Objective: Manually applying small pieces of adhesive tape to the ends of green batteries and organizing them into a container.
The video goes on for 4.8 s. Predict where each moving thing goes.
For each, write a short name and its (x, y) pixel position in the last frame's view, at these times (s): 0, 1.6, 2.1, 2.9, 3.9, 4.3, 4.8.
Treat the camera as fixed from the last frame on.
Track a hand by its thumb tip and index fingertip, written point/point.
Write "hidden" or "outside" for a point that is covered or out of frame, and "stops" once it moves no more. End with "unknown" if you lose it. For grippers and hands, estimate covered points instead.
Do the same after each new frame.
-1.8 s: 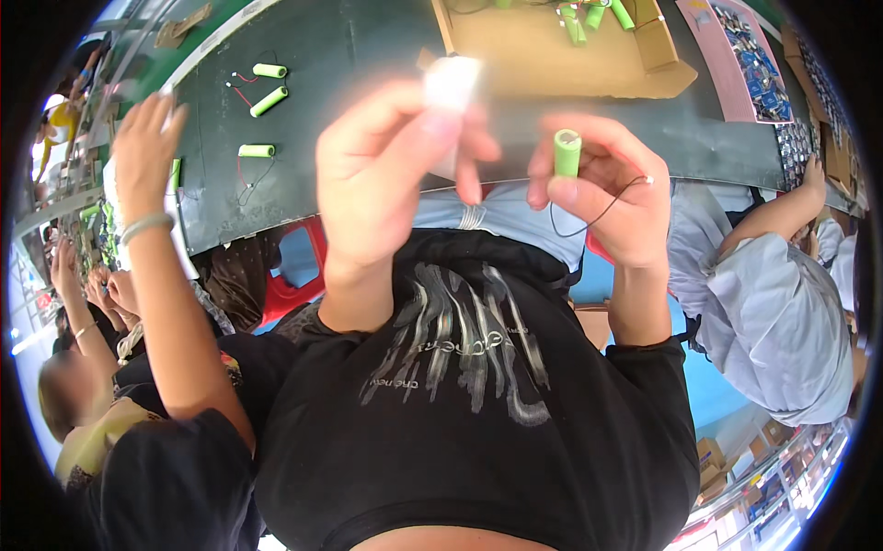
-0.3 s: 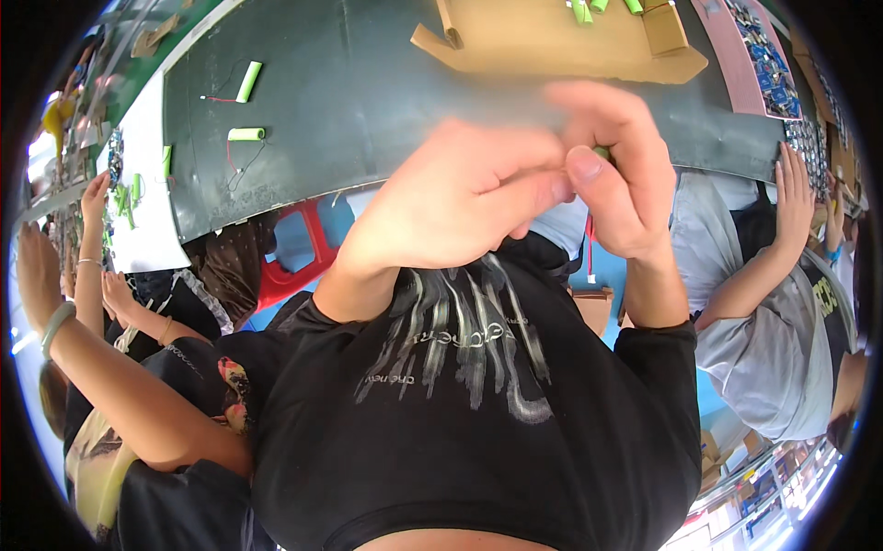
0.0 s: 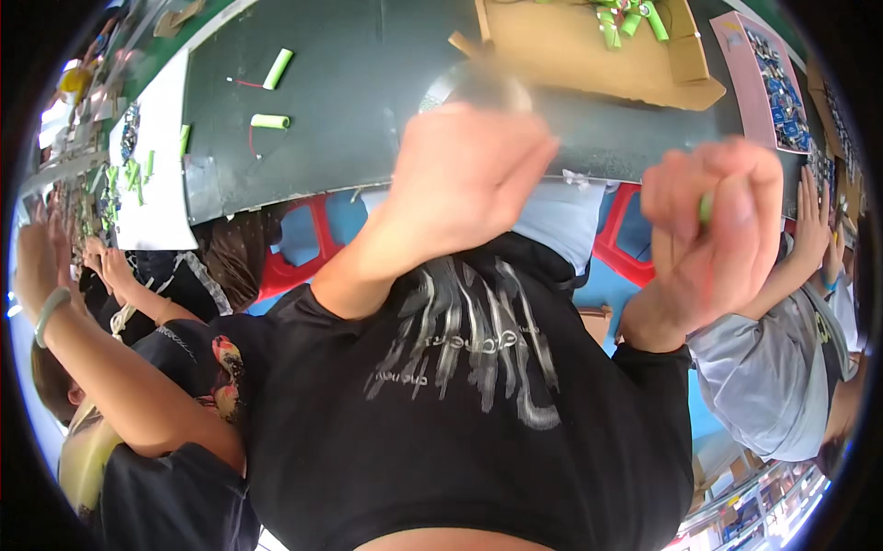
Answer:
roll of white tape: (476, 94) (426, 124) (498, 161) hidden (393, 113) (234, 138) (380, 91)
green battery with wires: (706, 208) (236, 121) hidden hidden hidden hidden hidden
green battery with wires: hidden (587, 47) (593, 192) (589, 235) (607, 194) (279, 114) (279, 114)
left hand: (533, 141)/(531, 140) (421, 131)/(452, 67) (500, 209)/(486, 69) (549, 215)/(537, 224) (397, 139)/(394, 140) (151, 237)/(181, 190) (349, 106)/(368, 89)
right hand: (710, 172)/(676, 135) (593, 59)/(584, 12) (525, 173)/(524, 143) (555, 247)/(544, 168) (648, 170)/(583, 150) (375, 78)/(391, 16) (620, 46)/(622, 3)

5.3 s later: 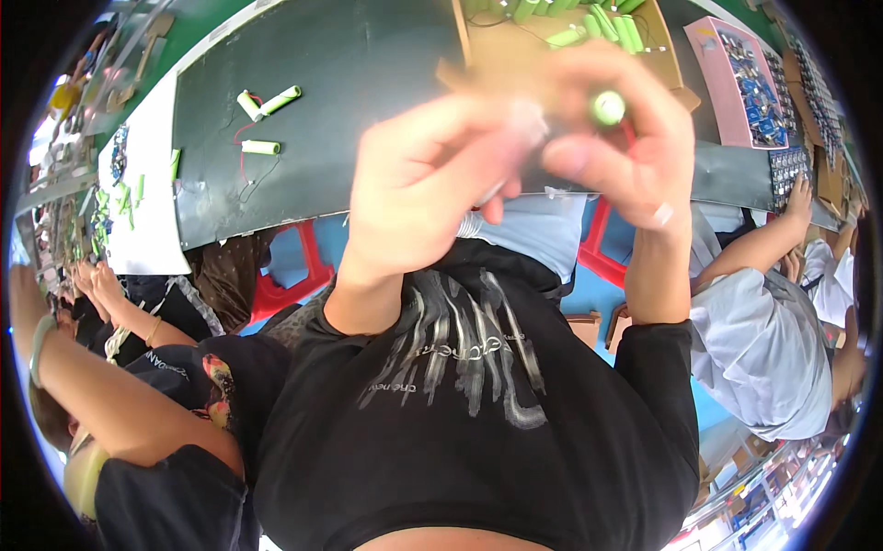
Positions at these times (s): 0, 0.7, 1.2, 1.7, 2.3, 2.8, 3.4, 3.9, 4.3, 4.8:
roll of white tape: (513, 135) hidden hidden (505, 143) (247, 123) (321, 76) (551, 74) (618, 124) hidden hidden
green battery with wires: (607, 107) hidden hidden (721, 213) hidden hidden hidden hidden hidden hidden
green battery with wires: hidden hidden hidden hidden hidden (560, 42) (665, 56) (708, 56) (696, 110) (663, 128)
left hand: (508, 131)/(528, 112) (544, 154)/(542, 169) (559, 162)/(565, 150) (569, 191)/(560, 187) (134, 257)/(179, 192) (219, 124)/(268, 97) (539, 61)/(554, 51) (616, 148)/(618, 133) (603, 124)/(613, 117) (595, 122)/(597, 147)
right hand: (542, 137)/(544, 79) (585, 174)/(529, 93) (559, 175)/(544, 111) (737, 205)/(720, 167) (443, 45)/(429, 8) (571, 46)/(567, 30) (657, 65)/(621, 44) (673, 59)/(687, 30) (616, 112)/(624, 90) (643, 145)/(605, 77)

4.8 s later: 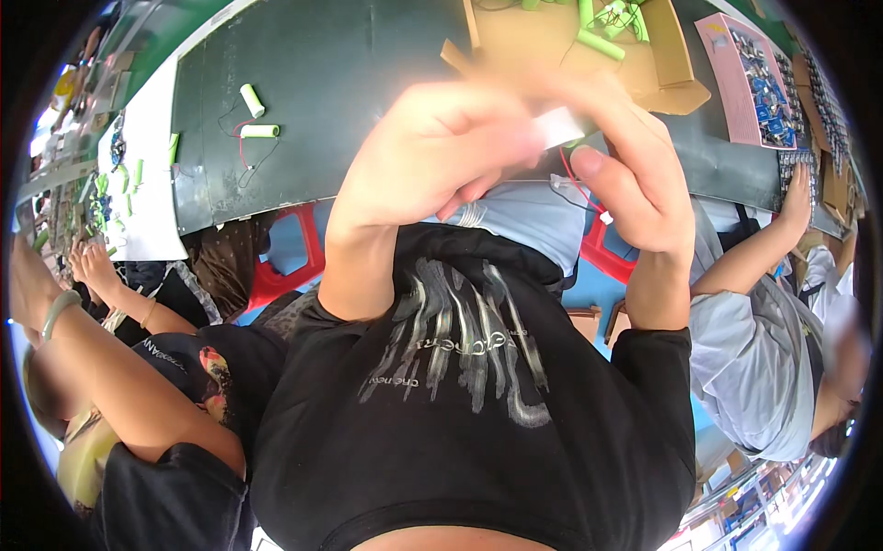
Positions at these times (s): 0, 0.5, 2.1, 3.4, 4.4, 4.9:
roll of white tape: hidden hidden (426, 88) hidden (414, 57) (280, 90)
green battery with wires: (575, 143) (601, 134) (218, 115) hidden hidden hidden
green battery with wires: hidden hidden (613, 40) hidden (596, 109) (262, 82)
left hand: (527, 131)/(534, 157) (574, 158)/(559, 169) (433, 100)/(450, 65) (561, 130)/(568, 136) (400, 82)/(406, 65) (204, 199)/(201, 125)
right hand: (584, 155)/(541, 80) (578, 125)/(574, 68) (622, 93)/(607, 12) (570, 151)/(537, 53) (610, 93)/(548, 75) (544, 7)/outside

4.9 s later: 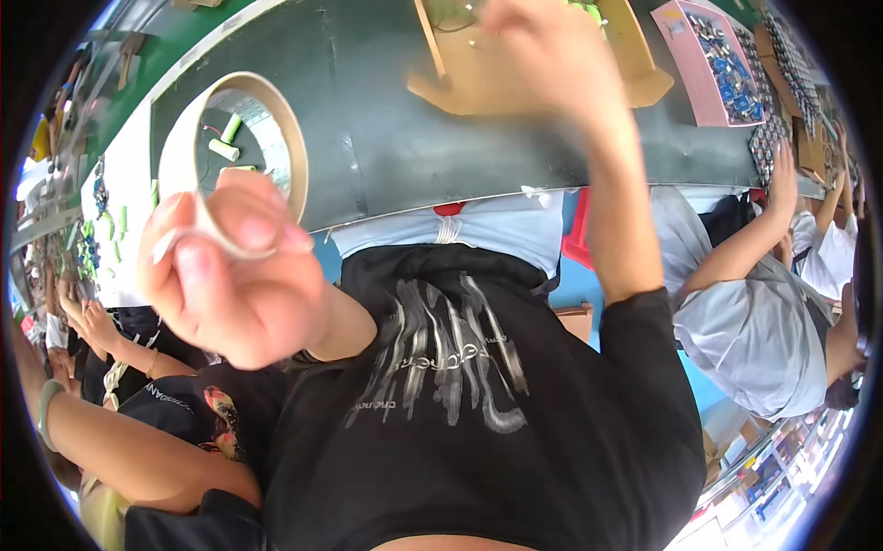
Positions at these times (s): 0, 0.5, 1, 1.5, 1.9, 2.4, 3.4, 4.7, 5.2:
roll of white tape: (237, 158) (387, 98) (375, 117) (404, 109) (453, 140) (446, 162) hidden (161, 259) (188, 172)
green battery with wires: hidden (559, 47) (517, 70) (437, 90) (611, 53) (504, 276) hidden hidden hidden
left hand: (184, 266)/(171, 202) (349, 120)/(358, 78) (356, 116)/(370, 82) (426, 126)/(393, 60) (475, 196)/(450, 120) (442, 210)/(455, 164) (480, 211)/(487, 218) (118, 346)/(118, 297) (170, 265)/(131, 225)
right hand: (491, 24)/(472, 17) (553, 42)/(550, 32) (547, 67)/(535, 44) (466, 108)/(463, 61) (559, 69)/(545, 19) (475, 211)/(479, 180) (495, 246)/(482, 183) (319, 186)/(315, 180) (557, 56)/(543, 36)

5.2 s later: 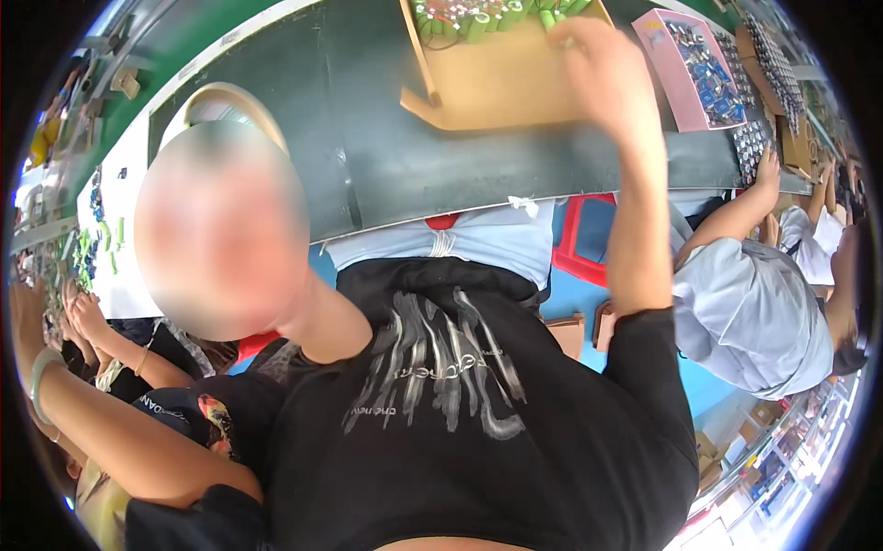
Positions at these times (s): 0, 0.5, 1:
roll of white tape: (228, 127) (336, 121) (368, 117)
green battery with wires: (549, 22) (505, 65) hidden
left hand: (193, 226)/(158, 172) (329, 137)/(322, 98) (371, 132)/(367, 89)
right hand: (556, 55)/(543, 38) (537, 61)/(508, 35) (499, 64)/(493, 53)

